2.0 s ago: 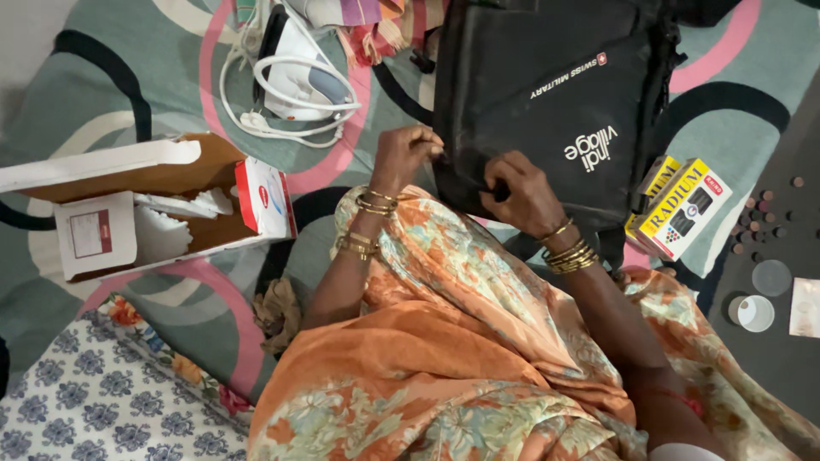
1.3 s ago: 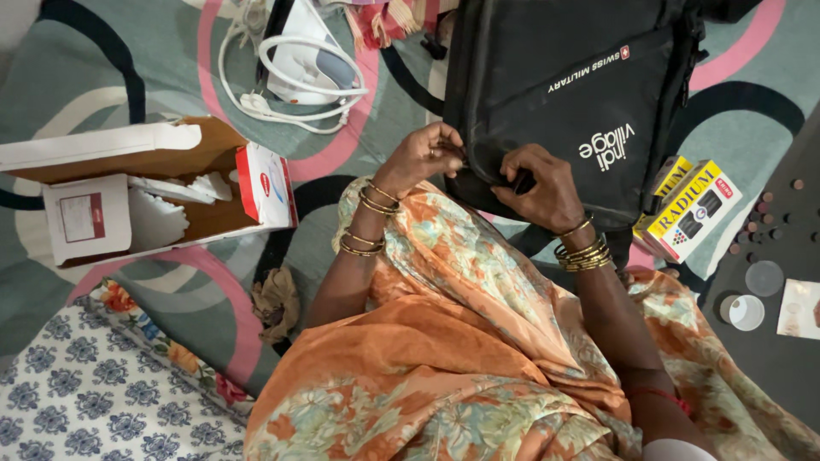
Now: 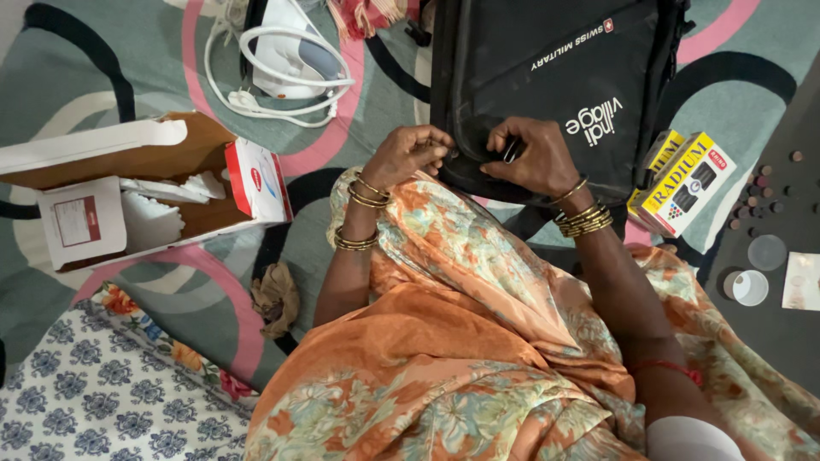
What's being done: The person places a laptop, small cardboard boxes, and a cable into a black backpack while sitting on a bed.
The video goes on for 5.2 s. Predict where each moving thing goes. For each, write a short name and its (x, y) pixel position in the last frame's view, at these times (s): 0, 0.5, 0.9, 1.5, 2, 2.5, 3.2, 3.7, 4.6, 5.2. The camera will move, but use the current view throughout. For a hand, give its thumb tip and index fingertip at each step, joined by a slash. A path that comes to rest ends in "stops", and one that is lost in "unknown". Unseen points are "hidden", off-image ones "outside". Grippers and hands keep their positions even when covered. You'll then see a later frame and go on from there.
black backpack: (553, 54) (557, 53) (559, 54) (556, 57) (553, 57) (558, 26) (568, 19) (577, 23) (584, 27) (594, 35)
left hand: (445, 151)/(449, 146) (458, 167)/(448, 145) (448, 152)/(448, 137) (438, 135)/(440, 129) (435, 104)/(438, 100) outside outside outside outside (514, 33)/outside
right hand: (485, 167)/(497, 146) (487, 167)/(499, 146) (487, 165)/(499, 145) (481, 172)/(488, 156) (488, 171)/(496, 158) (486, 155)/(493, 144) (493, 170)/(493, 152) (492, 168)/(489, 153) (487, 171)/(487, 158) (534, 143)/(532, 116)

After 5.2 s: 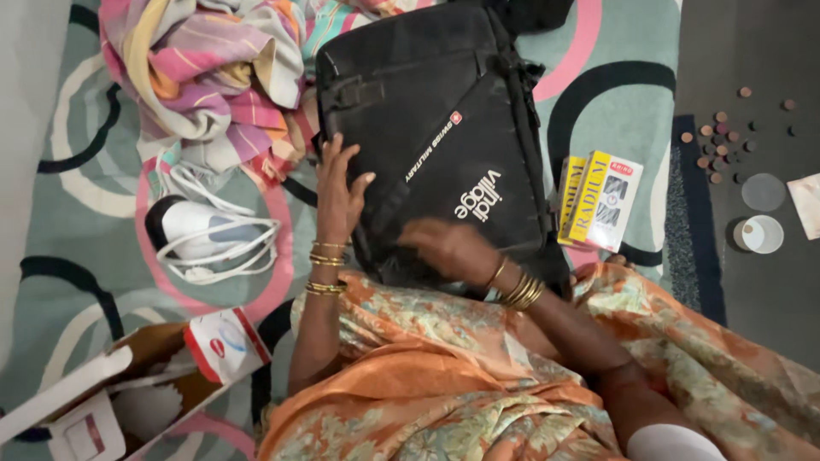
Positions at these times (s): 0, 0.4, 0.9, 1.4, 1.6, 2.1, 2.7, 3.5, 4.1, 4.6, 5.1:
black backpack: (433, 147) (429, 146) (421, 146) (422, 145) (414, 145) (412, 147) (413, 144) stops
left hand: (370, 172)/(354, 147) (361, 190)/(334, 175) (353, 188)/(336, 186) (349, 184)/(353, 189) (342, 183)/(349, 184) (340, 183)/(346, 181) (342, 184)/(347, 184) (349, 188)/(347, 189) (353, 188)/(344, 196) (359, 186)/(347, 199) (358, 187)/(351, 196)
right hand: (420, 254)/(405, 236) (491, 175)/(504, 136) (493, 169)/(508, 135) (491, 168)/(506, 130) (489, 168)/(522, 126) (488, 168)/(519, 126) (497, 172)/(516, 135) (493, 174)/(512, 146) stops

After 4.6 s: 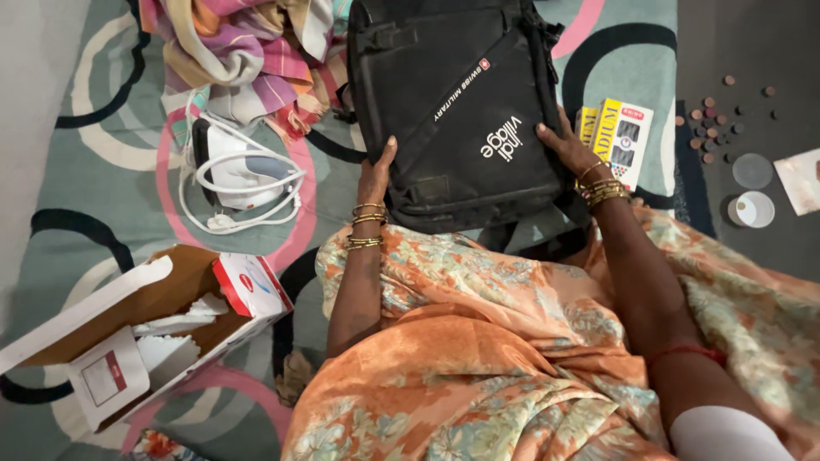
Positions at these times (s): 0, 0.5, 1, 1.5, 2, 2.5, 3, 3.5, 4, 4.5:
black backpack: (456, 97) (454, 99) (450, 102) (440, 101) (438, 106) (439, 104) (443, 107) (464, 124) (484, 115) (495, 86)
left hand: (391, 140)/(373, 156) (390, 141)/(378, 153) (382, 142)/(390, 153) (371, 147)/(380, 153) (367, 148)/(377, 157) (367, 150)/(380, 158) (367, 156)/(373, 161) (361, 160)/(374, 163) (354, 172)/(322, 108) (406, 117)/(362, 42)
right hand: (538, 129)/(558, 105) (535, 127)/(553, 104) (532, 135)/(548, 112) (534, 154)/(541, 134) (530, 153)/(538, 135) (529, 171)/(542, 144) (531, 170)/(542, 144) (565, 160)/(565, 128) (611, 155)/(629, 70) (607, 101)/(605, 33)

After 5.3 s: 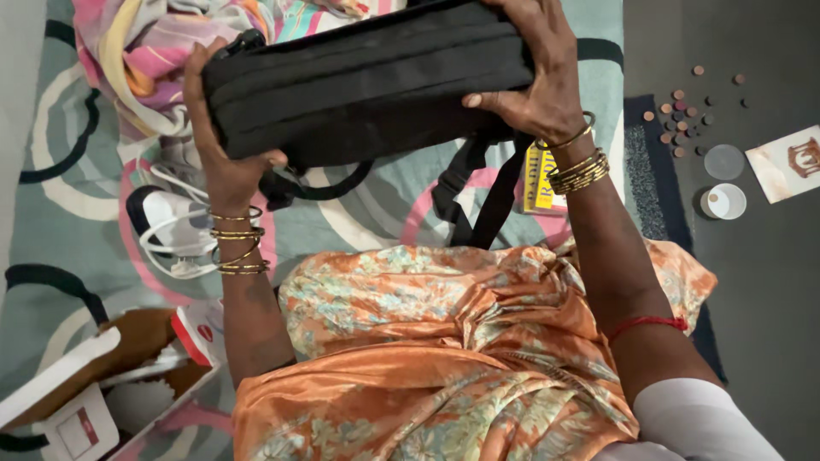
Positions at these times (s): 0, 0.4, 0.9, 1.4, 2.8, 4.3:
black backpack: (369, 90) (367, 55) (357, 63) (381, 83) (409, 134) (426, 124)
left hand: (296, 174)/(198, 59) (287, 128)/(203, 30) (251, 81)/(203, 48) (273, 126)/(216, 72) (423, 126)/(374, 55) (423, 136)/(378, 73)
right hand: (457, 107)/(495, 1) (464, 85)/outside (447, 81)/outside (468, 96)/(516, 15) (493, 146)/(544, 55) (660, 264)/(697, 243)

